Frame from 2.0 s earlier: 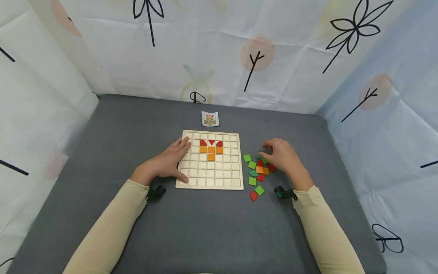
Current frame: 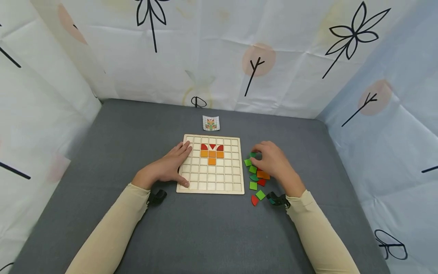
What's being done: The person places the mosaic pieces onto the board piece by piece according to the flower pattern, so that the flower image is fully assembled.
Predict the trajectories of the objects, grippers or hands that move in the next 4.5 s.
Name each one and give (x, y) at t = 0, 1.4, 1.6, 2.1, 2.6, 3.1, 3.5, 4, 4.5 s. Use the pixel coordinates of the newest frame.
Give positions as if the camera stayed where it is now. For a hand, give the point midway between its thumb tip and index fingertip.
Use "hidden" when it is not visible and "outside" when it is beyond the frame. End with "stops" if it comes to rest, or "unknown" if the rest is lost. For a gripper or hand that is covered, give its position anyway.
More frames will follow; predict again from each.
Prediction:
teal quarter-circle tile: (254, 155) (230, 158) (226, 159) (221, 161) stops
right hand: (251, 157) (228, 161) (224, 162) (218, 163) (217, 162) (219, 162) (223, 160) (245, 152) (256, 164)

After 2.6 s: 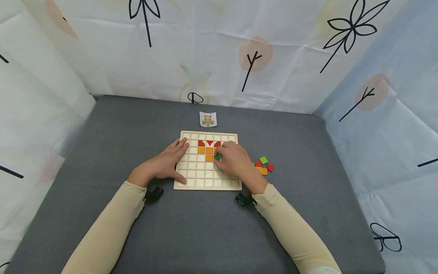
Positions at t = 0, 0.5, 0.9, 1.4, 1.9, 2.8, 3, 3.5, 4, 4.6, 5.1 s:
right hand: (214, 159) (216, 159) (221, 156) (243, 148) (254, 161) (252, 175) (252, 175) (251, 177) (249, 176) (249, 176) (243, 170)

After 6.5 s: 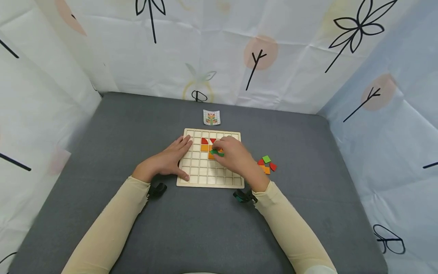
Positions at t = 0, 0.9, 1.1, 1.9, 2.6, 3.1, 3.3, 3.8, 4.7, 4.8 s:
teal quarter-circle tile: (215, 152) (205, 153) stops
right hand: (212, 154) (202, 155) (202, 155) (203, 155) (203, 154) (230, 147) (249, 143) (254, 144) (245, 157) (245, 157)

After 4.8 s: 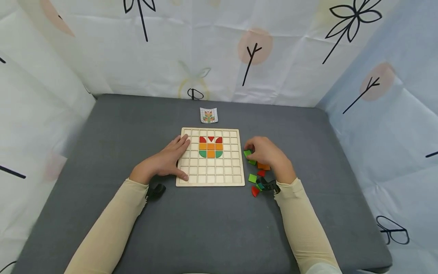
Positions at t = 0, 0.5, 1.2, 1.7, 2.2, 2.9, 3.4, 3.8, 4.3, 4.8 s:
light green square tile: (248, 153) (248, 153) (247, 150) (242, 147) (230, 150) (216, 157) (214, 159) stops
right hand: (244, 155) (245, 155) (244, 153) (239, 149) (228, 152) (213, 160) (211, 161) (212, 161) (212, 161) (224, 156)

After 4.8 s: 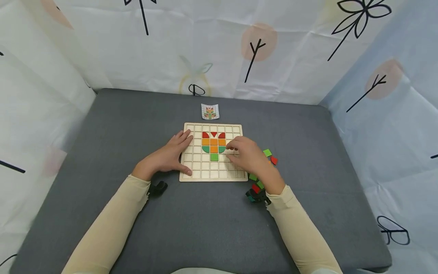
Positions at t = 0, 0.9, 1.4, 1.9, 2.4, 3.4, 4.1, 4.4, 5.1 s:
red quarter-circle tile: (263, 157) (263, 157) (263, 157) (262, 156) (262, 156) (253, 150) (234, 151) (227, 153) (224, 156)
right hand: (226, 154) (263, 154) (264, 157) (261, 157) (261, 157) (252, 153) (234, 154) (227, 156) (223, 158)

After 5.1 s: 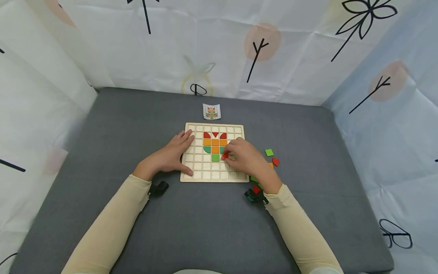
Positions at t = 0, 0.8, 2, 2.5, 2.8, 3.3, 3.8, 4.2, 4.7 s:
light green square tile: (270, 152) (270, 152) (270, 152) (270, 152) (269, 152) (268, 152) (266, 148) (259, 148) (247, 151)
right hand: (224, 158) (226, 159) (270, 146) (270, 151) (268, 153) (267, 153) (266, 150) (258, 150) (245, 155)

